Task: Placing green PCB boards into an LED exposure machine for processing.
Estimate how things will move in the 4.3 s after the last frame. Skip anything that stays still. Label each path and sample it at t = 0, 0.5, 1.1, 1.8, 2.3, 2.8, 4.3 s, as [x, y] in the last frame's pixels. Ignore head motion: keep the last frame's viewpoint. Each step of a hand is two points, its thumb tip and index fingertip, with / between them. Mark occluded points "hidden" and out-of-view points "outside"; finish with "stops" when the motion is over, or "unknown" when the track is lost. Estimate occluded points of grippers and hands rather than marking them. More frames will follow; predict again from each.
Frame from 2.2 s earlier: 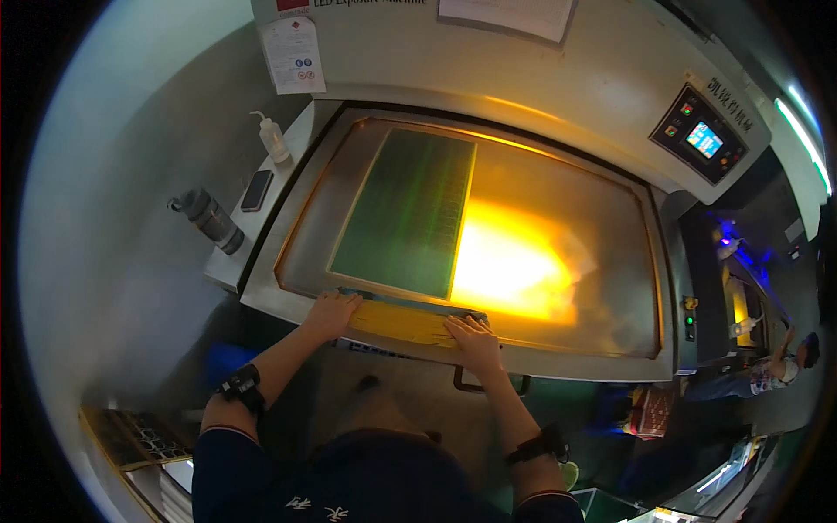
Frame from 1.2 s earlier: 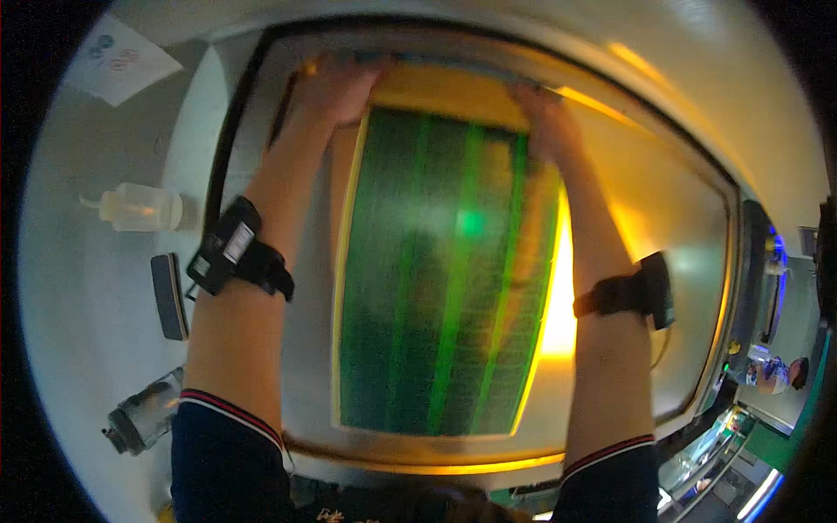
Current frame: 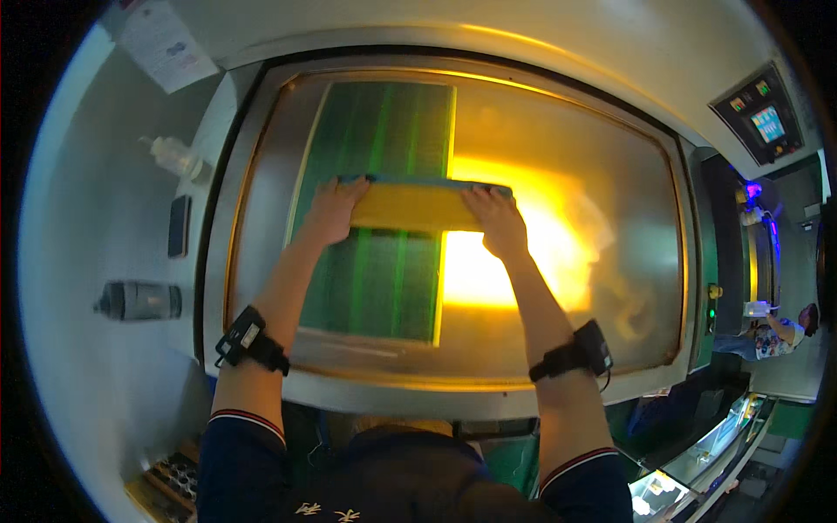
yellow squeegee with blue edge: [418, 205] [420, 92] [419, 393] [475, 357] [420, 369] [396, 113] [513, 330]
left hand: [342, 214]/[365, 181] [360, 106]/[384, 84] [336, 399]/[365, 368] [416, 408]/[427, 371] [355, 397]/[370, 365] [343, 159]/[340, 144] [458, 372]/[462, 344]
right hand: [488, 220]/[469, 195] [486, 110]/[468, 91] [473, 402]/[466, 374] [687, 322]/[708, 325] [638, 361]/[659, 346] [501, 467]/[529, 461] [571, 338]/[559, 319]

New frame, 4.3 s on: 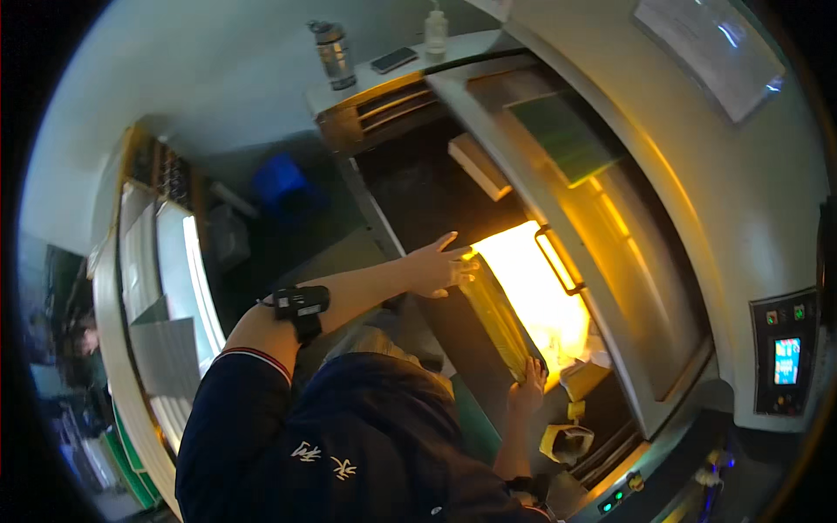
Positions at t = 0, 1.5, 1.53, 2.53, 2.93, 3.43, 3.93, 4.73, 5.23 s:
grey patterned PCB panel: hidden hidden hidden [464, 183] [457, 191] [460, 184] [479, 168] [465, 174] [499, 195]
framed transparent machine lid with black handle: hidden [507, 189] [510, 181] [632, 190] [620, 197] [583, 157] stops
left hand: [447, 293]/[470, 279] [319, 238]/[328, 232] [328, 233]/[336, 228] [432, 194]/[424, 152] [426, 175]/[420, 157] [435, 162]/[428, 163] [439, 167]/[437, 166] [429, 176]/[426, 179] [472, 217]/[477, 217]
right hand: [521, 381]/[529, 355] [471, 365]/[493, 371] [482, 366]/[504, 370] [675, 241]/[688, 253] [645, 274]/[658, 275] [524, 354]/[559, 393] [301, 323]/[314, 337] [273, 308]/[288, 324] [313, 305]/[327, 318]

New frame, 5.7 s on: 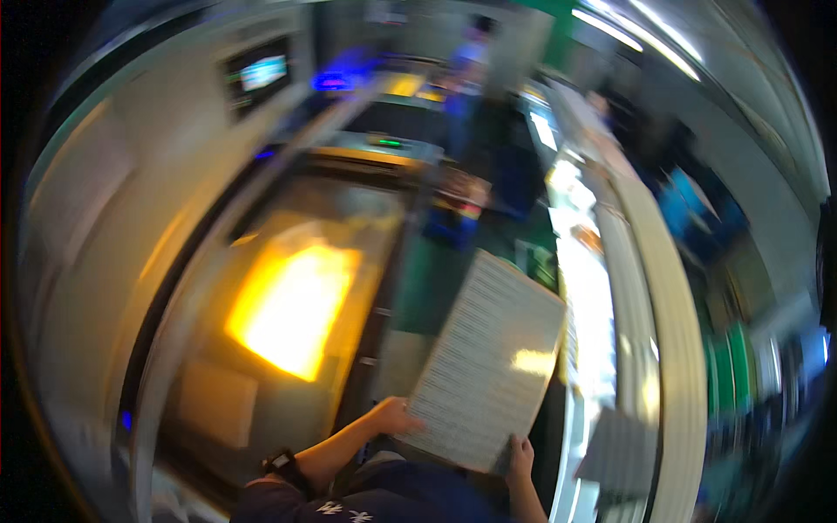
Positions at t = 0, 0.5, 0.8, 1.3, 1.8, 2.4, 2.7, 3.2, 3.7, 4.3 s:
grey patterned PCB panel: [487, 361] [601, 477] [620, 462] [630, 456] [630, 456] [630, 456] [630, 456] hidden hidden hidden
green PCB panel: hidden hidden hidden hidden [745, 434] [691, 405] [663, 352] [561, 255] [317, 356] [257, 394]
left hand: [423, 422]/[421, 410] [461, 451]/[459, 440] [470, 473]/[469, 464] [444, 453]/[439, 442] [414, 413]/[411, 408] [434, 374]/[434, 372] [491, 345]/[495, 344] [479, 313]/[474, 308] [337, 431]/[337, 427] [333, 414]/[309, 406]
right hand: [516, 436]/[509, 433] [549, 508]/[542, 504] [572, 484]/[555, 479] [539, 458]/[532, 472] [553, 414]/[543, 416] [656, 379]/[650, 374] [600, 385]/[600, 375] [576, 355]/[567, 350] [403, 341]/[399, 345] [302, 290]/[293, 246]

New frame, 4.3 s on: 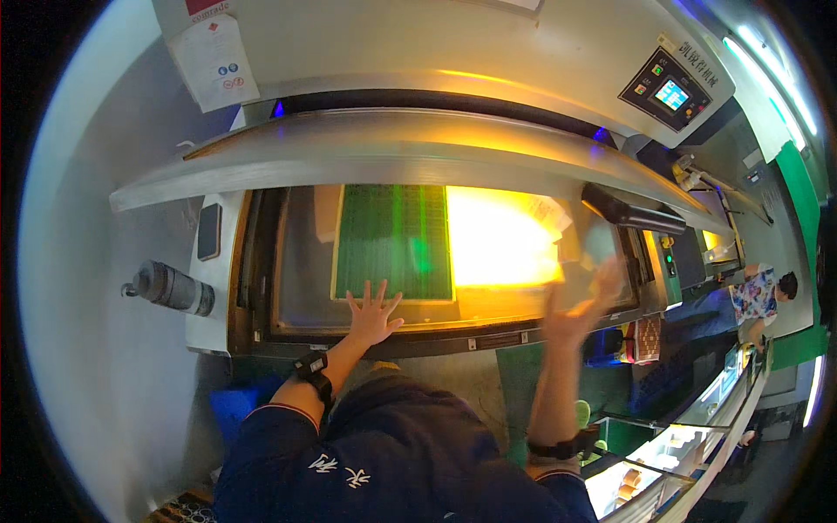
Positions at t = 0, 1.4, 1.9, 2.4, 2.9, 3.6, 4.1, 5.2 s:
yellow squeegee with blue edge: hidden hidden [498, 315] [479, 318] [536, 393] [468, 330] [402, 273] [404, 268]
green PCB panel: [394, 243] [398, 210] stops
framed transparent machine lid with black handle: [425, 154] [462, 221] [451, 231] stops
left hand: [403, 323]/[401, 296] [399, 292]/[398, 271] [439, 320]/[425, 290] [465, 321]/[448, 294] [365, 289]/[350, 267] [408, 335]/[414, 295] [348, 279]/[362, 258] [354, 275]/[363, 259]
right hand: [546, 277]/[590, 252] [524, 369]/[523, 367] [535, 346]/[543, 337] [517, 353]/[521, 343] [521, 432]/[519, 426] [535, 346]/[523, 332] [456, 281]/[441, 260] [459, 276]/[440, 252]

